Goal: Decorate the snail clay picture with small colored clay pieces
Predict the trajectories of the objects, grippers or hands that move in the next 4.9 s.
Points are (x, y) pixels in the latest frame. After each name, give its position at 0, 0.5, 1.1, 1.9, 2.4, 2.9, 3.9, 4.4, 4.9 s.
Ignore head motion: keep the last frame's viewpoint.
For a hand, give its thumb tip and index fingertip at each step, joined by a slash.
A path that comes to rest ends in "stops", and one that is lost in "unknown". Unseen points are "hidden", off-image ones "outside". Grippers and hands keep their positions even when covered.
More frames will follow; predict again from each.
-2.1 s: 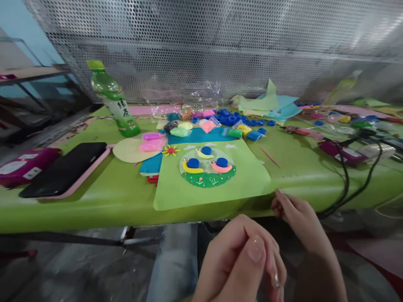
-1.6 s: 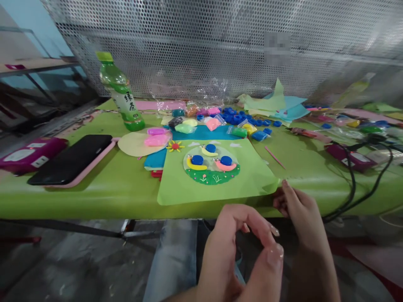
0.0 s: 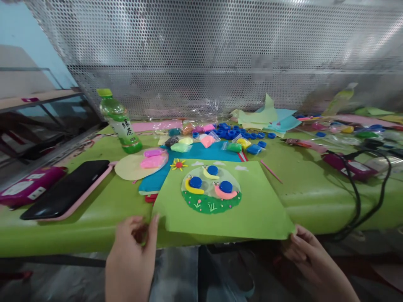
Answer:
green paper with clay snail picture: (215, 195) (221, 203) (220, 160) (194, 136) (193, 135) (193, 138) (195, 137) (197, 139) (198, 147)
left hand: (158, 219)/(146, 224) (170, 176)/(162, 183) (170, 144)/(163, 151) (146, 129)/(146, 136) unknown
right hand: (290, 234)/(292, 244) (285, 211)/(267, 203) (271, 151)/(275, 157) (232, 126)/(232, 129) (233, 127)/(231, 131) (231, 128)/(229, 131) (234, 126)/(233, 127) (234, 126)/(233, 127) (233, 132)/(231, 132)

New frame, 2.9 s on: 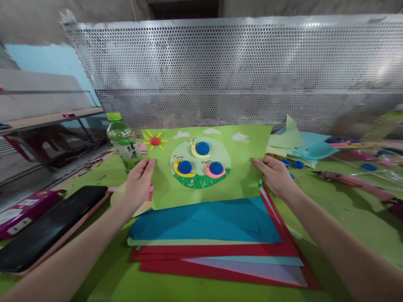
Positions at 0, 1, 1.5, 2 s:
green paper with clay snail picture: (204, 165) (206, 165) (209, 167) (209, 178)

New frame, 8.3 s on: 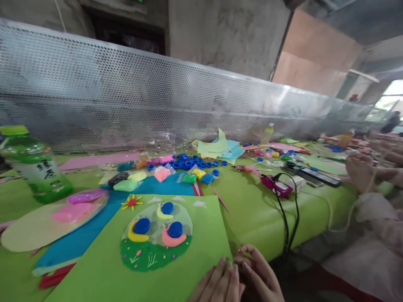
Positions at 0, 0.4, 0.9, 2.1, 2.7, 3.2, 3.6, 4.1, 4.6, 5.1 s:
green paper with clay snail picture: (154, 247) (154, 247) (154, 247) (148, 233) stops
bag of bright pink clay: (74, 213) (74, 213) (74, 213) (74, 213) (74, 213) (74, 213) (74, 213) (73, 221) (125, 189) (140, 203)
left hand: (238, 280)/(235, 268) (236, 285)/(235, 272) (233, 286)/(233, 273) outside/(102, 272) outside/(64, 279) outside/(70, 273) outside/(46, 272) (73, 224)/(83, 209) (135, 195)/(136, 178) (152, 211)/(153, 184)
right hand: (242, 262)/(240, 252) (243, 260)/(240, 251) (242, 262)/(240, 250) (209, 197)/(206, 187) (186, 176)/(189, 170) (172, 182)/(174, 175) (174, 185)/(177, 191) (179, 184)/(177, 186) (151, 186)/(145, 187) (157, 193)/(149, 194)

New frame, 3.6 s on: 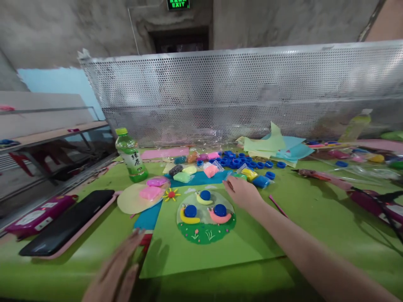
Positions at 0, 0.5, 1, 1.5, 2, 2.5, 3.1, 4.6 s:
bag of bright pink clay: (151, 193) (151, 197) (188, 179) (200, 195) (201, 203) (199, 200) (201, 203) (190, 186)
left hand: (135, 261)/(142, 231) (152, 200)/(156, 189) (195, 186)/(194, 170) (210, 204)/(209, 178) (212, 214)/(208, 177) (209, 211)/(203, 172) (210, 211)/(207, 176) (197, 192)/(196, 169)
right hand: (225, 181)/(227, 187) (229, 180)/(227, 182) (209, 180)/(204, 180) (215, 187)/(207, 188) (214, 196)/(210, 199) (216, 192)/(212, 196) (214, 199)/(209, 202) (215, 193)/(216, 195)

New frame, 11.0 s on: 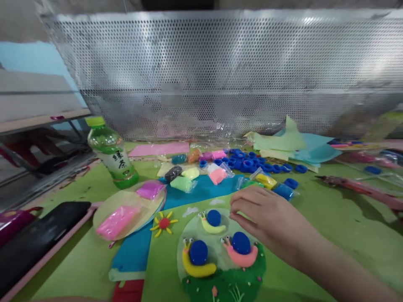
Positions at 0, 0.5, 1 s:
right hand: (235, 210)/(234, 217) (232, 245)/(233, 248) (221, 279)/(218, 256)

